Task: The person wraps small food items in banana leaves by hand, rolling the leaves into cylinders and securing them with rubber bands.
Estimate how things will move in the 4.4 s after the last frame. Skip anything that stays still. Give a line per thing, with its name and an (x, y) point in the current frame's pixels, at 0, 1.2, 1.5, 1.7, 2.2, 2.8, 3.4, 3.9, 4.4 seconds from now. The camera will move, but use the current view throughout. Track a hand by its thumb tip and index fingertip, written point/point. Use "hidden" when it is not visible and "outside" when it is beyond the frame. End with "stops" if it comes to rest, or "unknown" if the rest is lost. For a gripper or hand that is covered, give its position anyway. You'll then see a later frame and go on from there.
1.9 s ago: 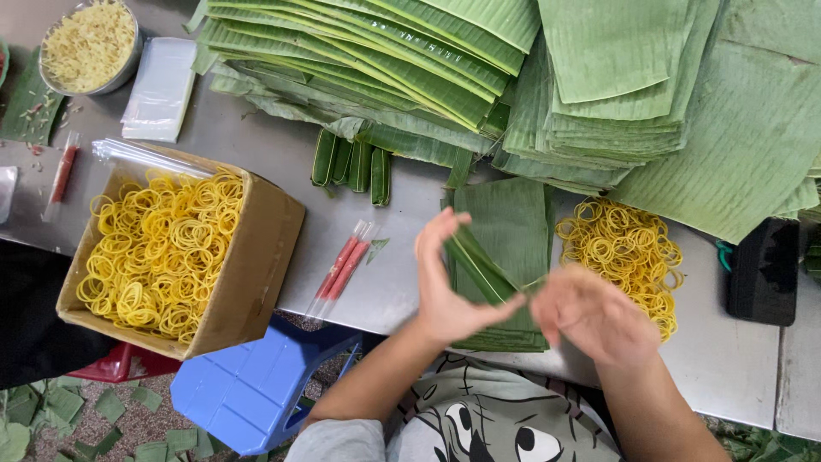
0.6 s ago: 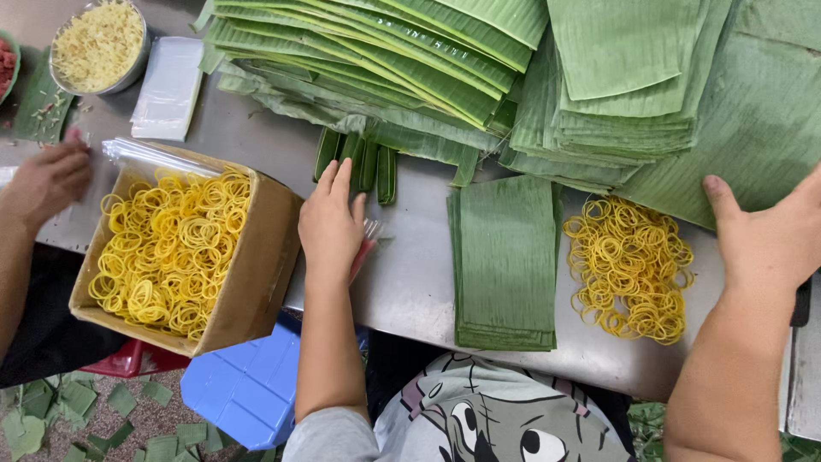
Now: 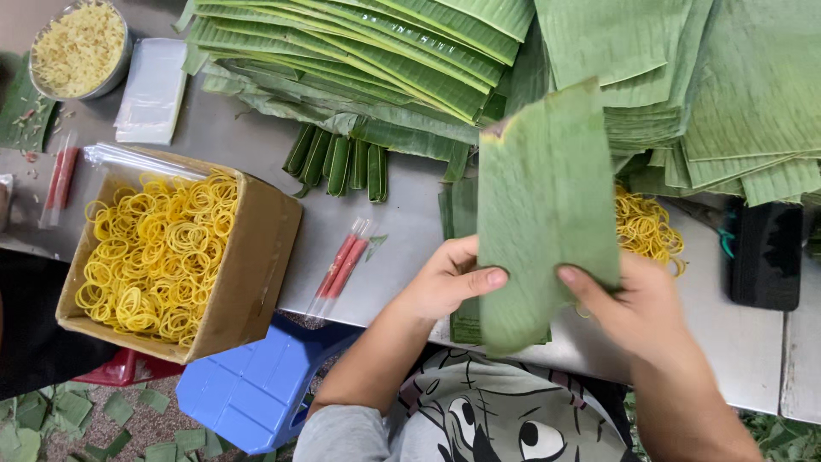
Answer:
narrow banana leaf piece: (545, 216) (437, 190) (403, 189) (371, 197) (577, 298) (517, 319) (497, 240) stops
plastic-wrapped pink meat stick: (348, 268) (348, 268) (348, 268) (348, 268) (348, 268) (348, 268) (363, 245) (491, 258) (502, 270)
left hand: (500, 282)/(523, 234) (439, 214)/(468, 221) (406, 205)/(449, 190) (380, 199)/(401, 178) (531, 284)/(550, 268) (522, 330)/(508, 320) (375, 259)/(363, 247) (464, 257)/(471, 240) (490, 271)/(480, 268)
right hand: (567, 275)/(563, 268) (550, 282)/(535, 281) (522, 294)/(510, 279) (651, 264)/(643, 273) (661, 296)/(641, 280) (523, 303)/(538, 293) (503, 292)/(481, 273) (520, 278)/(504, 278) (525, 275)/(530, 269)

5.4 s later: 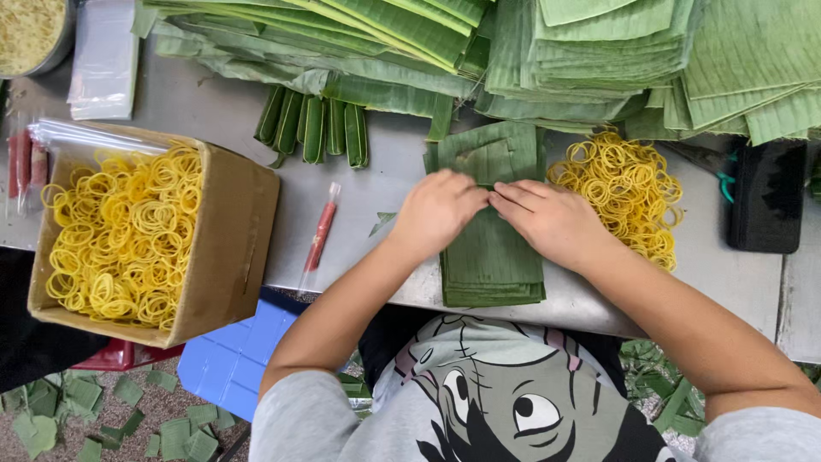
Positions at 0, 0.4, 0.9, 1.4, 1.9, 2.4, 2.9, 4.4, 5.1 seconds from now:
narrow banana leaf piece: (488, 186) (482, 220) (485, 207) hidden hidden hidden hidden hidden hidden
banana leaf wrapper: (491, 218) (489, 214) (488, 216) (478, 217) (479, 184) (472, 170) (483, 223) (503, 296) (557, 281)
left hand: (477, 215)/(482, 201) (469, 292)/(479, 274) (485, 215)/(478, 206) (484, 226)/(482, 206) (481, 196)/(476, 177) (471, 188)/(469, 158) (484, 231)/(495, 194) (507, 284)/(544, 275) (540, 317)/(547, 227)
right hand: (514, 220)/(497, 198) (506, 247)/(496, 227) (507, 232)/(506, 205) (503, 229)/(496, 211) (500, 199)/(492, 171) (488, 186)/(483, 152) (508, 252)/(522, 174) (495, 293)/(489, 263) (559, 242)/(546, 234)

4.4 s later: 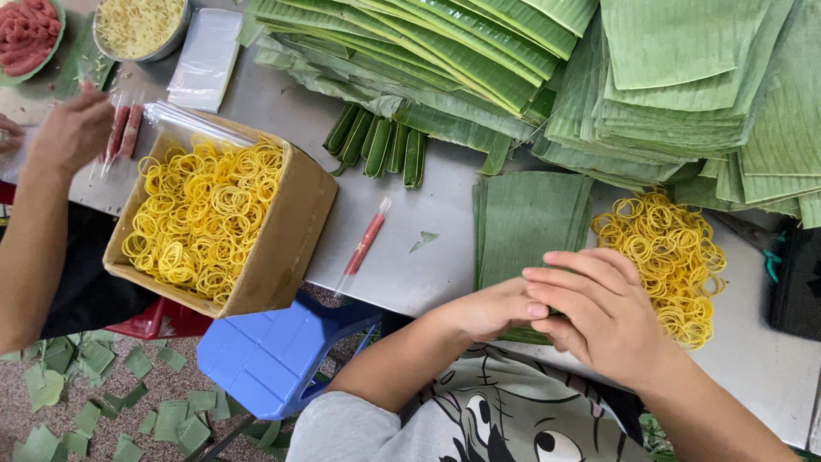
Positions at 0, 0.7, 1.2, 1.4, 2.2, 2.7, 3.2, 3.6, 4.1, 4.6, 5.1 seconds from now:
banana leaf wrapper: (549, 312) (587, 313) (579, 302) (585, 306) (530, 255) (518, 253) (542, 244) (521, 295) (397, 127) (407, 145) (407, 145)
yellow rubber band: hidden hidden hidden hidden (528, 253) (514, 261) (554, 245) (530, 296) hidden hidden hidden
bunch of cut banana leaves: hidden hidden hidden hidden hidden hidden hidden hidden (662, 64) (554, 156) (564, 269)
left hand: (541, 309)/(576, 309) (569, 347)/(591, 259) (567, 354)/(577, 252) (573, 358)/(583, 255) (530, 301)/(513, 202) (545, 287)/(485, 208) (551, 292)/(536, 198) (487, 331)/(542, 247) (393, 183)/(400, 132) (529, 154)/(543, 146) (527, 281)/(525, 228)
right hand: (532, 314)/(532, 283) (597, 278)/(585, 268) (672, 257)/(678, 253) (695, 247)/(701, 244) (542, 319)/(545, 315) (635, 283)/(588, 234) (543, 288)/(533, 239) (561, 245)/(541, 255) (626, 96)/(666, 53) (535, 264)/(558, 219) (562, 285)/(591, 200)

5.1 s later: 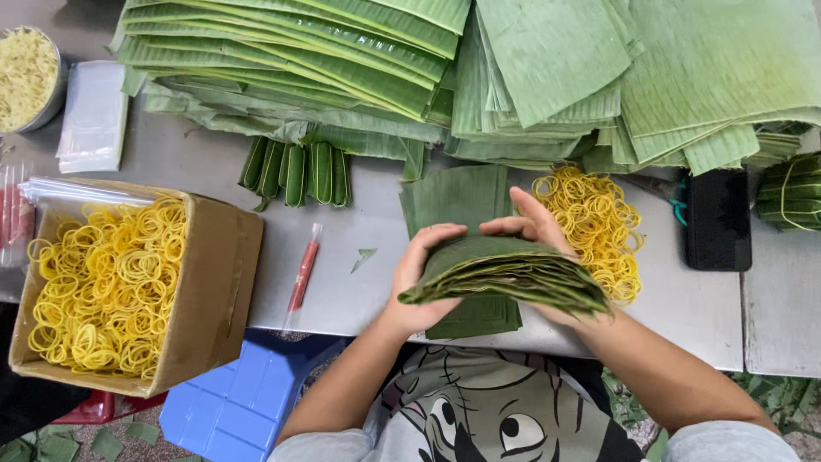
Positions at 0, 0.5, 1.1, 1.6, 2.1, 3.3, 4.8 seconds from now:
bunch of cut banana leaves: (500, 267) (460, 261) (467, 259) (460, 262) (461, 284) stops
large banana leaf sheet: (718, 64) (729, 59) (813, 86) (655, 64) (655, 64) (545, 164) (699, 65)
left hand: (468, 286)/(455, 234) (451, 275)/(440, 239) (396, 270)/(415, 244) (357, 239)/(351, 201) (223, 328)/(198, 315) (455, 211)/(480, 190) (262, 209)/(268, 189)
right hand: (497, 285)/(511, 196) (654, 132)/(663, 98) (791, 63)/(790, 47) (448, 291)/(432, 232) (629, 117)/(586, 138) (578, 230)/(562, 209) (781, 151)/(765, 164)

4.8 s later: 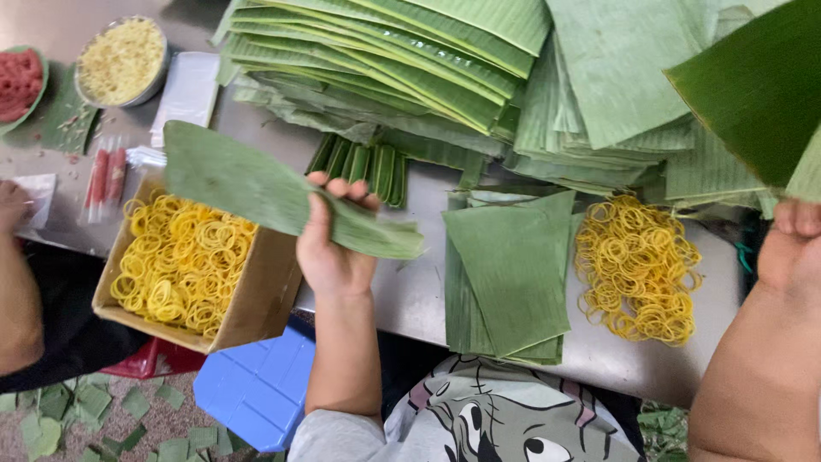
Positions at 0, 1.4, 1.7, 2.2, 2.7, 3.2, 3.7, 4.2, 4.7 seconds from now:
plastic-wrapped pink meat stick: (352, 267) (352, 267) (352, 267) (352, 267) (352, 267) (378, 252) (502, 274) (515, 271) hidden
large banana leaf sheet: (757, 96) (732, 131) stops
banana leaf strip: (285, 193) (501, 289) (494, 283) (512, 317) (499, 256) (498, 254) (503, 247) stops
left hand: (313, 198)/(319, 179) (494, 267)/(512, 254) (495, 271)/(513, 241) (524, 327)/(519, 305) (475, 352)/(488, 337) (381, 254)/(369, 243) (457, 269)/(465, 271) (501, 298)/(492, 275) (501, 277)/(501, 263)
right hand: outside (550, 295)/(553, 285) (509, 291)/(514, 256) (528, 324)/(519, 307) (506, 305)/(485, 282) (498, 311)/(482, 280) (526, 274)/(529, 292) (514, 294)/(518, 269) (517, 285)/(515, 266)

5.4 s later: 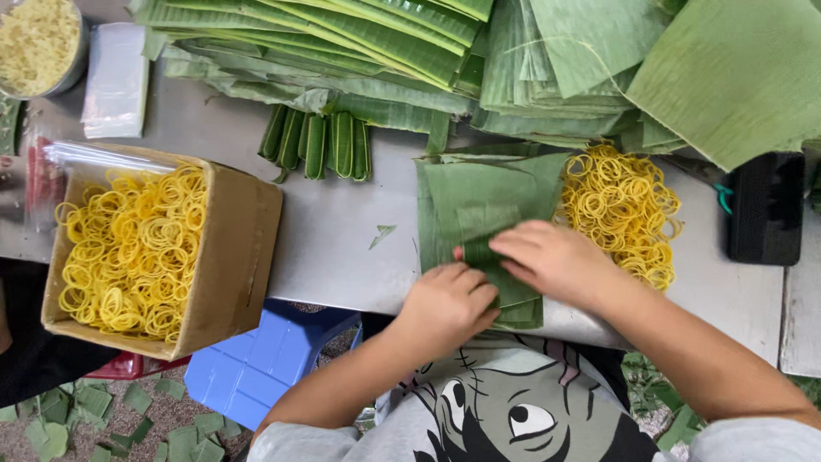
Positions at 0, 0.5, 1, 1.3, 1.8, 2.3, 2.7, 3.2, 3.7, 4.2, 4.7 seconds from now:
banana leaf wrapper: (490, 228) (462, 266) (454, 254) (471, 229) (468, 210) (460, 239) (477, 267) (435, 300) (494, 300) (538, 300) (585, 277)
left hand: (494, 315)/(490, 298) (485, 277)/(482, 259) (483, 252)/(478, 240) (481, 233)/(479, 218) (472, 221)/(466, 197) (467, 235)/(479, 197) (481, 248)/(496, 220) (505, 305)/(472, 211) (483, 286)/(536, 276) (500, 319)/(519, 250) (528, 299)/(527, 241)
right hand: (506, 264)/(495, 242) (504, 287)/(497, 260) (502, 262)/(497, 242) (500, 239)/(495, 217) (508, 227)/(486, 200) (494, 230)/(480, 189) (494, 303)/(480, 238) (500, 292)/(483, 236) (497, 292)/(494, 278) (529, 261)/(511, 255) (543, 245)/(521, 240)

